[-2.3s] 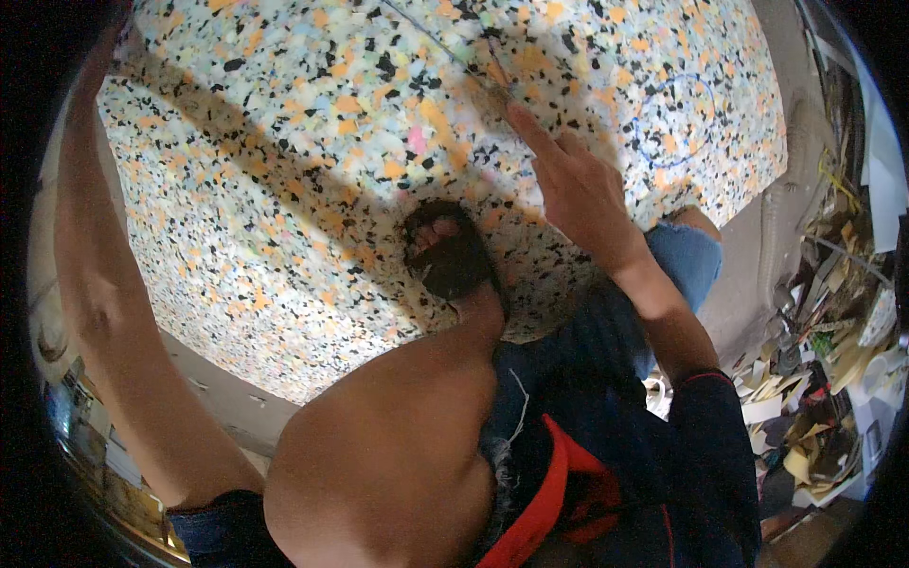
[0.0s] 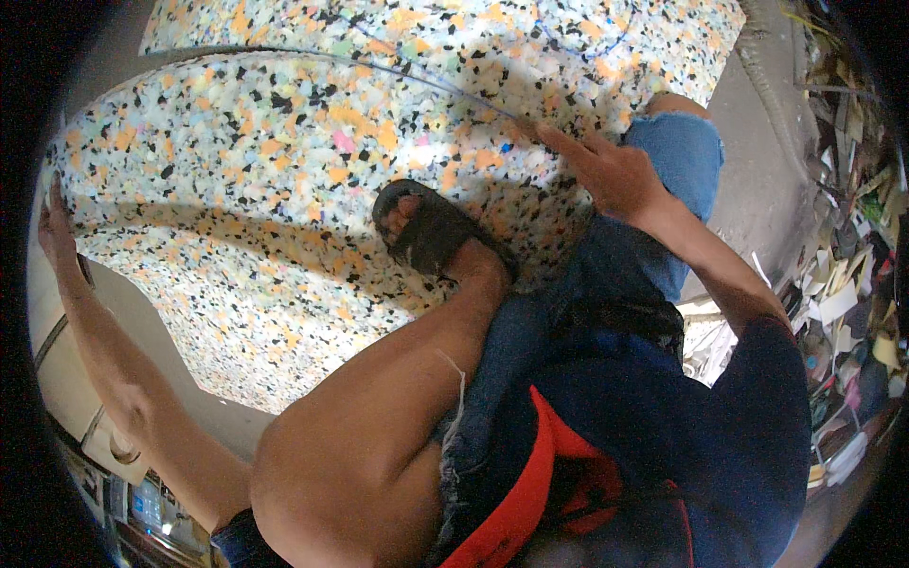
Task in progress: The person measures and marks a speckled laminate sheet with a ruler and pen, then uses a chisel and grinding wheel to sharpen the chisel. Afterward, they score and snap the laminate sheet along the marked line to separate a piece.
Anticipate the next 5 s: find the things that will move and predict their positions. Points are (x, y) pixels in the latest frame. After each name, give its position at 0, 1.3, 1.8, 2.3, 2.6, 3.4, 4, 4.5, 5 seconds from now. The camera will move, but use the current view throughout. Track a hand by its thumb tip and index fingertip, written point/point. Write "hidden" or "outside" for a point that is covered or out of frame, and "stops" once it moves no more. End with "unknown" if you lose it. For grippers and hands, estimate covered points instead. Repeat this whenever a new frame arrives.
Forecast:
long knife with wooden handle: (508, 116) (518, 127) (523, 127) (566, 147) (574, 151) (609, 173) (621, 182) stops
large speckled foam sheet: hidden (396, 273) (406, 271) (397, 271) (389, 271) (375, 280) (377, 288) stops
right hand: (581, 167)/(545, 127) (578, 149)/(550, 136) (587, 155)/(564, 138) (618, 177)/(605, 158) (625, 185)/(611, 164) (656, 213)/(645, 193) (664, 224)/(654, 204) (661, 218)/(652, 197) (659, 220)/(652, 201)

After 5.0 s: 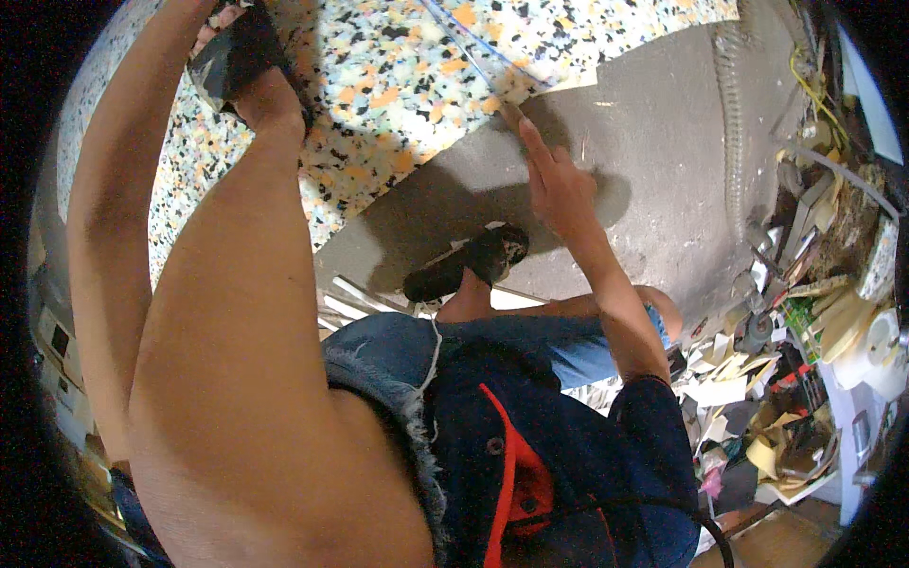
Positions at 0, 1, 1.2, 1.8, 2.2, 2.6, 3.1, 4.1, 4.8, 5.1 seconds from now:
long knife with wooden handle: (487, 82) (484, 83) (490, 95) (483, 91) (513, 140) (603, 192) outside outside outside outside
large speckled foam sheet: (196, 142) (206, 140) (196, 145) (285, 48) (294, 48) (182, 6) (173, 99) (171, 110) (219, 79) (193, 96)
left hand: outside outside outside (388, 9)/outside (383, 14)/outside (365, 6)/outside (251, 235)/(266, 239) (233, 240)/(242, 234) (256, 200)/(266, 193) (273, 205)/(275, 207)
right hand: (532, 167)/(524, 122) (537, 175)/(527, 132) (539, 180)/(530, 142) (529, 178)/(522, 136) (556, 217)/(550, 183) (665, 241)/(669, 221) (518, 7)/outside outside outside outside

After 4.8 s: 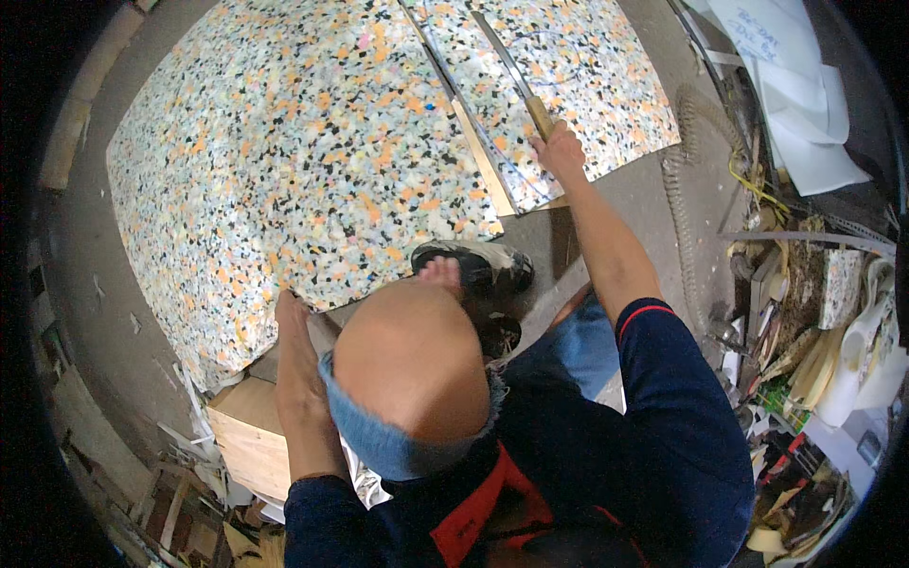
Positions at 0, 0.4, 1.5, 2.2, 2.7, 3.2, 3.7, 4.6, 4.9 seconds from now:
long knife with wooden handle: (517, 78) (516, 77) (604, 187) stops
large speckled foam sheet: (291, 149) (265, 151) (272, 131) (127, 189) (91, 241) hidden hidden outside hidden
left hand: (288, 277)/(297, 276) (301, 289)/(301, 293) (259, 320)/(270, 309) (167, 392)/(181, 372) (118, 396)/(123, 379) unknown
right hand: (531, 142)/(557, 135) (536, 146)/(557, 127) (419, 142)/(426, 131) unknown

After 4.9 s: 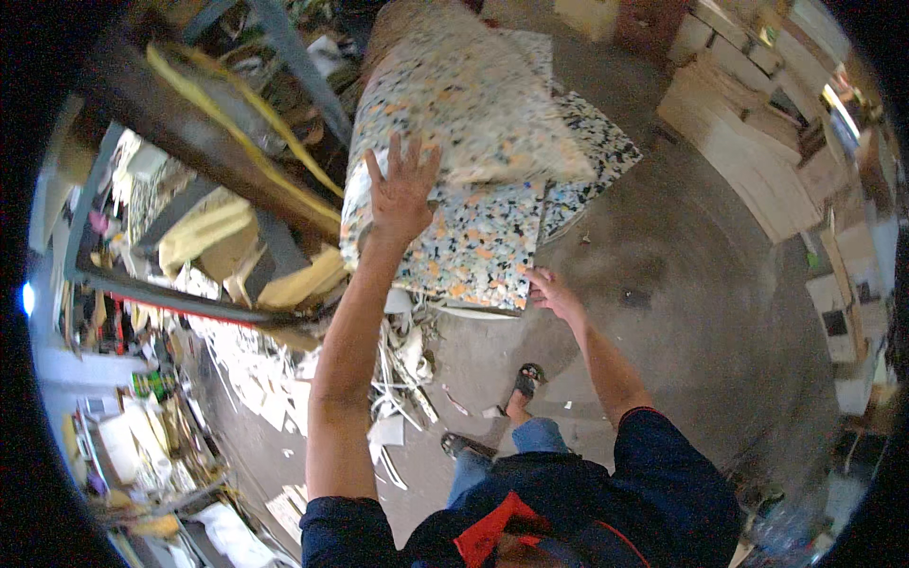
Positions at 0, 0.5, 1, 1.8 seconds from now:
large speckled foam sheet: (462, 156) (447, 189) (447, 189) hidden
left hand: (428, 198)/(433, 153) (436, 507)/(430, 500) (407, 549)/(416, 547) (322, 532)/(324, 528)
right hand: (529, 270)/(530, 274) (510, 367)/(514, 364) (402, 522)/(402, 513) (313, 511)/(316, 505)

